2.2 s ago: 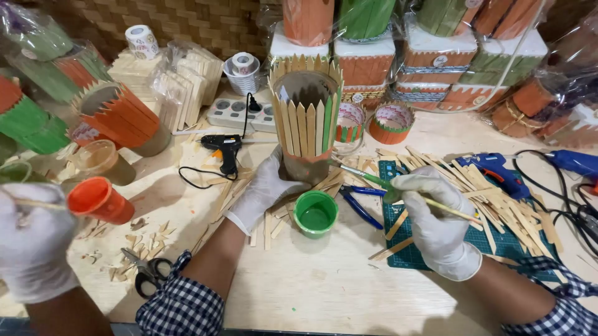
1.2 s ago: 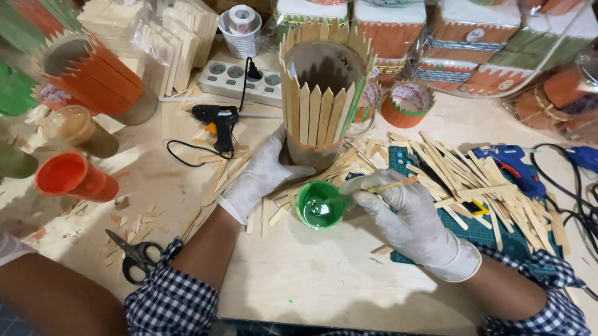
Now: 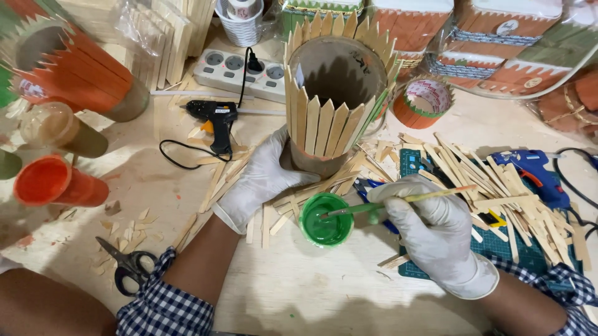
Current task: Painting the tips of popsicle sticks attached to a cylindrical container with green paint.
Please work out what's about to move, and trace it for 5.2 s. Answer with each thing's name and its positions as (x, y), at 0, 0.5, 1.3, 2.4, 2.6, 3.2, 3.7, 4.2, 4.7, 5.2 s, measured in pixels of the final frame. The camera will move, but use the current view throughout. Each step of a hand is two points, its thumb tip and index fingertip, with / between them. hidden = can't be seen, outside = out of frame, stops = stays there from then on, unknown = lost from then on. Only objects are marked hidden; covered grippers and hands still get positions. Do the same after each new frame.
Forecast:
green-stained wooden paintbrush: (394, 202) (403, 207) (412, 189) (486, 221) (479, 218) (434, 219) (443, 218) (449, 225) (460, 224) (483, 231)
cardboard tube covered in pointed popsicle sticks: (331, 106) (328, 107) (313, 108) (331, 106) stops
left hand: (298, 121)/(320, 113) (322, 182)/(310, 126) (336, 188)/(313, 156) (323, 189)/(317, 134) (324, 189)/(315, 127) (338, 192)/(318, 156) (340, 187)/(320, 151) stops
right hand: (390, 205)/(386, 198) (401, 205)/(389, 211) (424, 167)/(412, 177) (506, 231)/(484, 202) (492, 223)/(475, 196) (439, 233)/(423, 205) (447, 226)/(425, 197) (455, 239)/(430, 204) (464, 237)/(444, 203) (480, 240)/(458, 199)

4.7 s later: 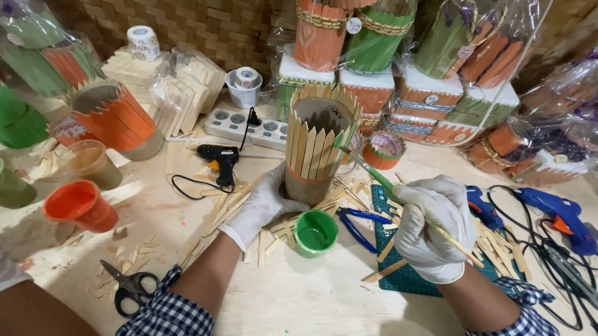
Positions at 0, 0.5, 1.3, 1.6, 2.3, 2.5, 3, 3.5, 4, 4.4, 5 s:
green-stained wooden paintbrush: (406, 202) (417, 199) (410, 190) (409, 209) (412, 206) (398, 205) (408, 205) (410, 214) (362, 219) (356, 217) (363, 209)
left hand: (321, 209)/(305, 180) (321, 207)/(305, 182) (320, 208)/(304, 181) (319, 210)/(304, 182) (319, 208)/(303, 180) (319, 205)/(303, 179) (322, 207)/(304, 179) (319, 209)/(303, 179) (313, 196)/(307, 171) (307, 197)/(301, 164) (297, 156)/(311, 155)
right hand: (408, 208)/(395, 191) (414, 202)/(401, 184) (409, 194)/(395, 177) (428, 203)/(412, 190) (410, 207)/(399, 192) (397, 207)/(388, 193) (404, 210)/(392, 194) (406, 214)/(395, 201) (350, 215)/(342, 219) (350, 216)/(344, 213) (360, 215)/(361, 199)

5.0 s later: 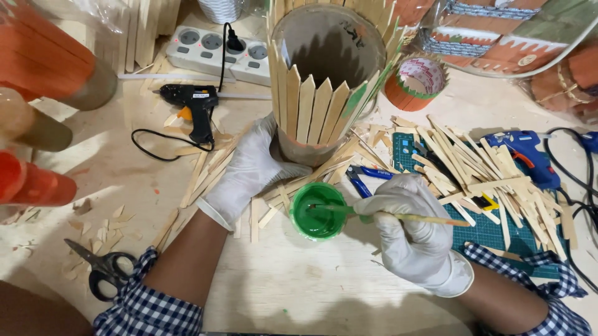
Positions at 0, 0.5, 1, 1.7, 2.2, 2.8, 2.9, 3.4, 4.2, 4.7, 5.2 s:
green-stained wooden paintbrush: (387, 215) (452, 220) (469, 229) (460, 222) (462, 236) (462, 227) (453, 219) (457, 226) (519, 257) (444, 233) (449, 267)
left hand: (291, 109)/(313, 103) (294, 124)/(302, 105) (304, 141)/(301, 103) (313, 165)/(307, 108) (289, 112)/(304, 101) (328, 169)/(306, 131) (329, 169)/(307, 130) (328, 172)/(308, 133) (310, 154)/(304, 105) (316, 159)/(305, 113) (328, 170)/(304, 133)
right hand: (380, 216)/(386, 205) (443, 214)/(420, 206) (477, 237)/(463, 201) (466, 231)/(446, 189) (466, 248)/(449, 205) (457, 230)/(442, 193) (443, 217)/(433, 186) (449, 228)/(433, 196) (537, 276)/(504, 204) (434, 229)/(422, 200) (438, 283)/(416, 240)

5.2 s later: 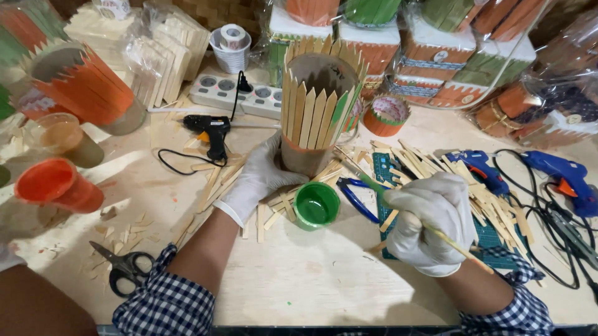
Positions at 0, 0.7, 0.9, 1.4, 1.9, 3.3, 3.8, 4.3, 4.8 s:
green-stained wooden paintbrush: (409, 209) (358, 198) (360, 197) (380, 189) (417, 184) (401, 181) (405, 182) (415, 179) (414, 176)
left hand: (321, 174)/(300, 149) (315, 173)/(297, 154) (315, 170)/(298, 153) (320, 163)/(302, 146) (322, 153)/(305, 139) (325, 183)/(299, 158) (322, 182)/(299, 157) (324, 181)/(301, 152) (327, 180)/(301, 157)
right hand: (402, 217)/(387, 198) (346, 195)/(341, 196) (346, 194)/(343, 196) (372, 183)/(369, 187) (410, 182)/(399, 174) (392, 173)/(386, 164) (397, 176)/(390, 166) (412, 182)/(400, 163) (409, 182)/(396, 163)

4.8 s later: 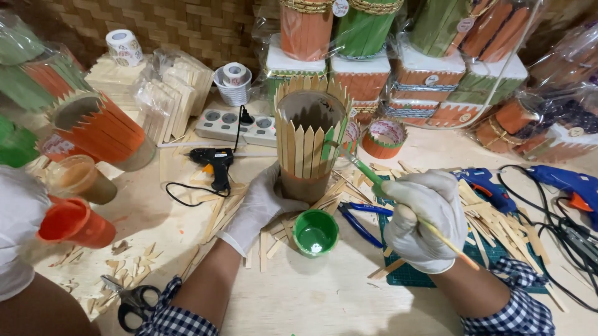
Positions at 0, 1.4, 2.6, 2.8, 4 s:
green-stained wooden paintbrush: (401, 202) (370, 226) (364, 225) (367, 235) (388, 215)
left hand: (325, 204)/(301, 182) (303, 180)/(297, 154) (312, 204)/(297, 164) (322, 209)/(300, 175) (312, 206)/(293, 183)
right hand: (395, 208)/(384, 188) (360, 226)/(356, 223) (355, 223)/(345, 224) (357, 234)/(347, 236) (399, 208)/(381, 205)

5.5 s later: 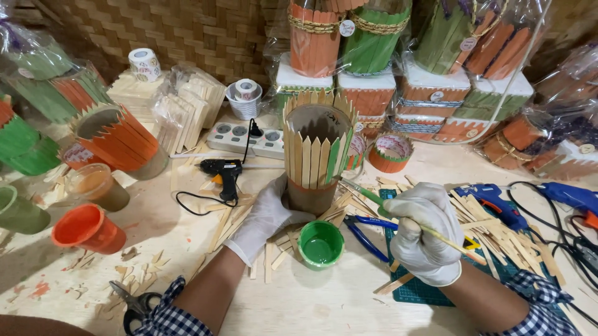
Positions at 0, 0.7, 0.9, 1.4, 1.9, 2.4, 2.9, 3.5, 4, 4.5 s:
green-stained wooden paintbrush: (406, 217) (398, 220) (390, 220) (396, 218) (389, 217) (399, 218) (393, 213) (393, 213) (392, 213) (413, 215)
left hand: (329, 219)/(304, 184) (332, 218)/(307, 183) (330, 218)/(307, 187) (316, 219)/(306, 176) (315, 218)/(307, 178) (332, 217)/(307, 184) (321, 211)/(300, 182) (329, 218)/(307, 188) (324, 218)/(306, 184) (316, 213)/(304, 170)
right hand: (407, 223)/(394, 206) (384, 219)/(375, 209) (377, 217)/(370, 210) (388, 219)/(378, 209) (378, 214)/(371, 206) (388, 213)/(381, 204) (382, 205)/(375, 201) (382, 205)/(376, 200) (386, 210)/(376, 196) (411, 214)/(399, 202)

